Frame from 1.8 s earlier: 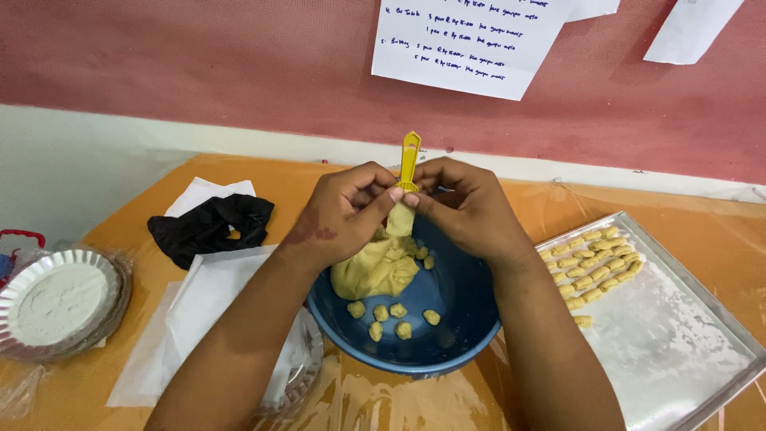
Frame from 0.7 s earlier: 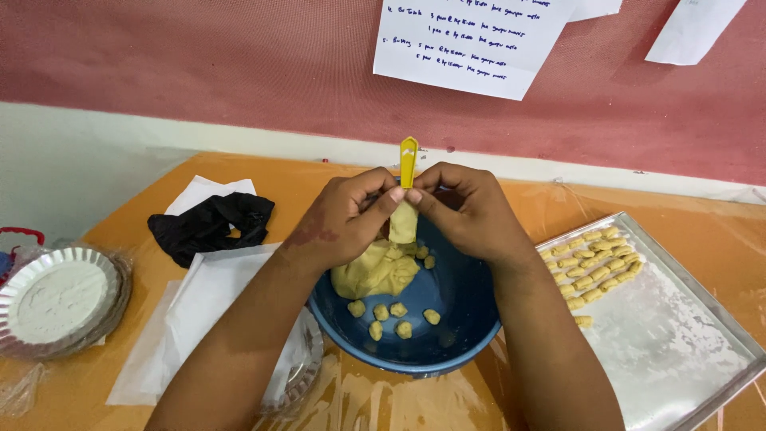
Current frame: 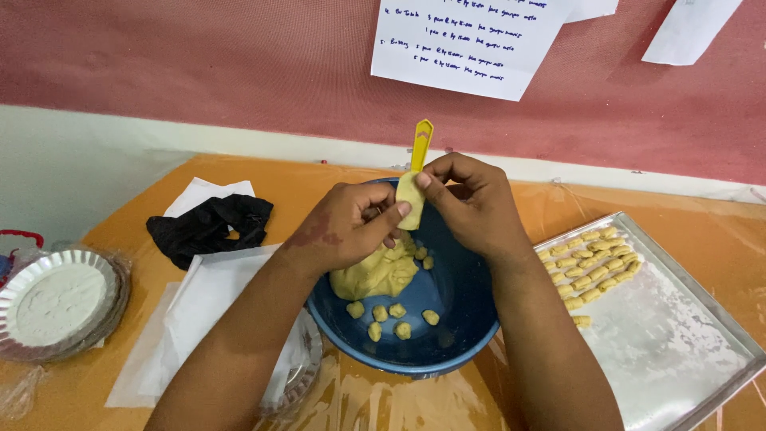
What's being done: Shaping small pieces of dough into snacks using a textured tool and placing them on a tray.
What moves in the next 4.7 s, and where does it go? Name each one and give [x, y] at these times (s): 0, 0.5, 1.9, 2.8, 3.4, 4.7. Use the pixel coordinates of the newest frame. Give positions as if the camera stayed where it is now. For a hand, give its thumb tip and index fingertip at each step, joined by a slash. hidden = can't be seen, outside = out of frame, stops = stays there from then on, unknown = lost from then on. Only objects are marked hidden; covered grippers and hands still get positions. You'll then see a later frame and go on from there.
yellow ridged plastic paddle: [414, 175] [403, 145] [398, 169] [418, 183] [422, 181] [406, 165]
flattened, then rolled dough piece: [409, 200] [402, 173] [397, 197] [411, 207] [414, 206] [406, 192]
left hand: [403, 204]/[396, 229] [398, 197]/[390, 218] [404, 186]/[397, 217] [409, 208]/[391, 232] [406, 213]/[394, 231] [402, 197]/[395, 221]
right hand: [420, 175]/[417, 178] [408, 187]/[405, 180] [398, 197]/[394, 198] [406, 194]/[408, 188] [412, 191]/[411, 186] [423, 174]/[412, 193]

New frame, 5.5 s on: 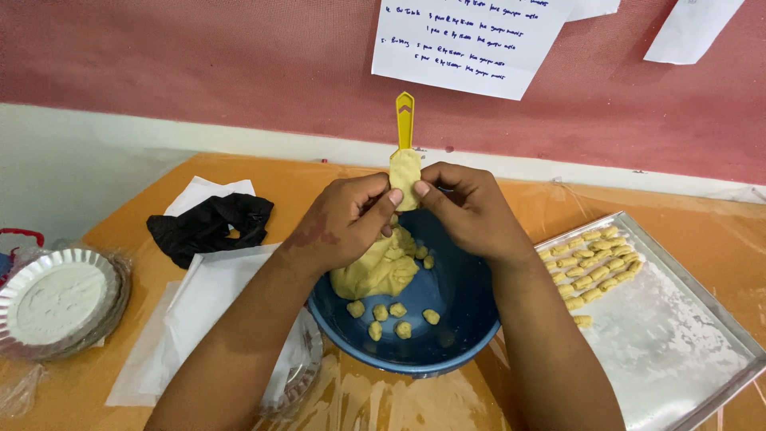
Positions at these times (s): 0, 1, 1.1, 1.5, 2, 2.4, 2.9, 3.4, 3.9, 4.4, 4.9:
yellow ridged plastic paddle: [405, 151] [397, 137] [405, 146] [410, 186] [407, 192] [413, 200] stops
flattened, then rolled dough piece: [405, 178] [420, 120] [422, 123] [412, 165] [409, 170] [418, 174] [421, 175] [422, 167] [427, 165] [426, 161] [436, 155]
left hand: [399, 194]/[393, 226] [368, 157]/[364, 160] [381, 174]/[377, 173] [410, 222]/[409, 215] [412, 232]/[413, 223] [411, 240]/[411, 234] [411, 247]/[411, 240] stops
right hand: [414, 181]/[407, 193] [423, 175]/[453, 116] [421, 178]/[455, 112] [400, 206]/[424, 124] [397, 211]/[419, 128] [426, 175]/[430, 132] [431, 165]/[438, 128] [420, 174]/[441, 128] [425, 167]/[442, 131] [413, 180]/[422, 143] [438, 160]/[438, 147]

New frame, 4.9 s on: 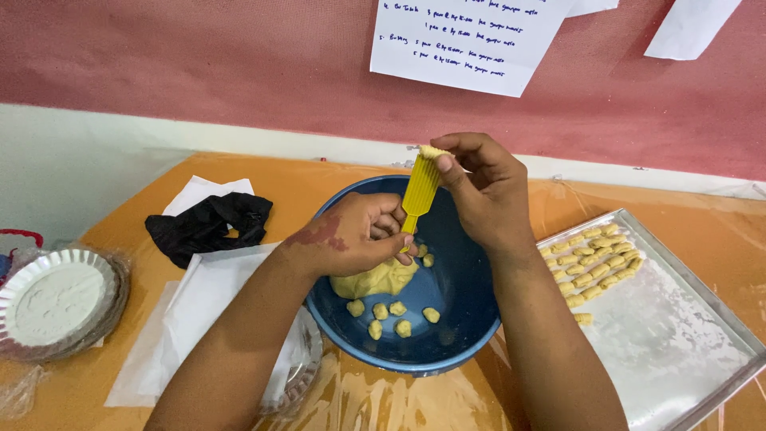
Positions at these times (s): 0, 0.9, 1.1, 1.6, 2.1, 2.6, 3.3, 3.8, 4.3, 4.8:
yellow ridged plastic paddle: [416, 204] [400, 175] [397, 174] [399, 176] [399, 177] [400, 176] [401, 177] [400, 176] [358, 154] [365, 162]
flattened, then rolled dough piece: [436, 153] [737, 83] [746, 123] [679, 206] [632, 263] [598, 306] [596, 308] [593, 307] hidden hidden
left hand: [411, 243]/[412, 240] [403, 212]/[404, 210] [401, 210]/[397, 210] [402, 215]/[403, 214] [404, 216]/[403, 213] [403, 214]/[401, 214] [403, 214]/[401, 215] [402, 213]/[399, 215] [372, 188]/[371, 169] [367, 184]/[375, 180]
right hand: [439, 158]/[438, 144] [727, 84]/[744, 64] [730, 123]/[727, 113] [610, 318]/[604, 305] [605, 314]/[603, 306] [609, 320]/[601, 304] [611, 309]/[594, 304] [615, 305]/[602, 304] [460, 267]/[447, 255] [441, 259]/[431, 245]

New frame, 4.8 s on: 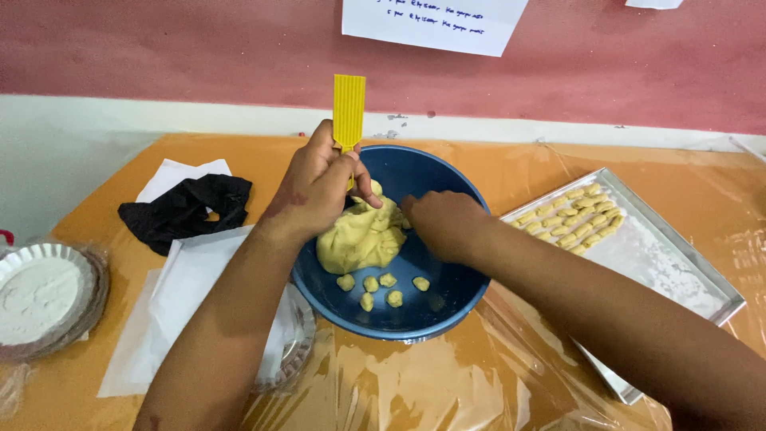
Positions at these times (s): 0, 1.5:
yellow ridged plastic paddle: [347, 133] [359, 157]
small dough ball: [407, 223] [381, 147]
left hand: [351, 156]/[359, 152] [378, 157]/[384, 161]
right hand: [431, 229]/[420, 216] [386, 155]/[386, 124]

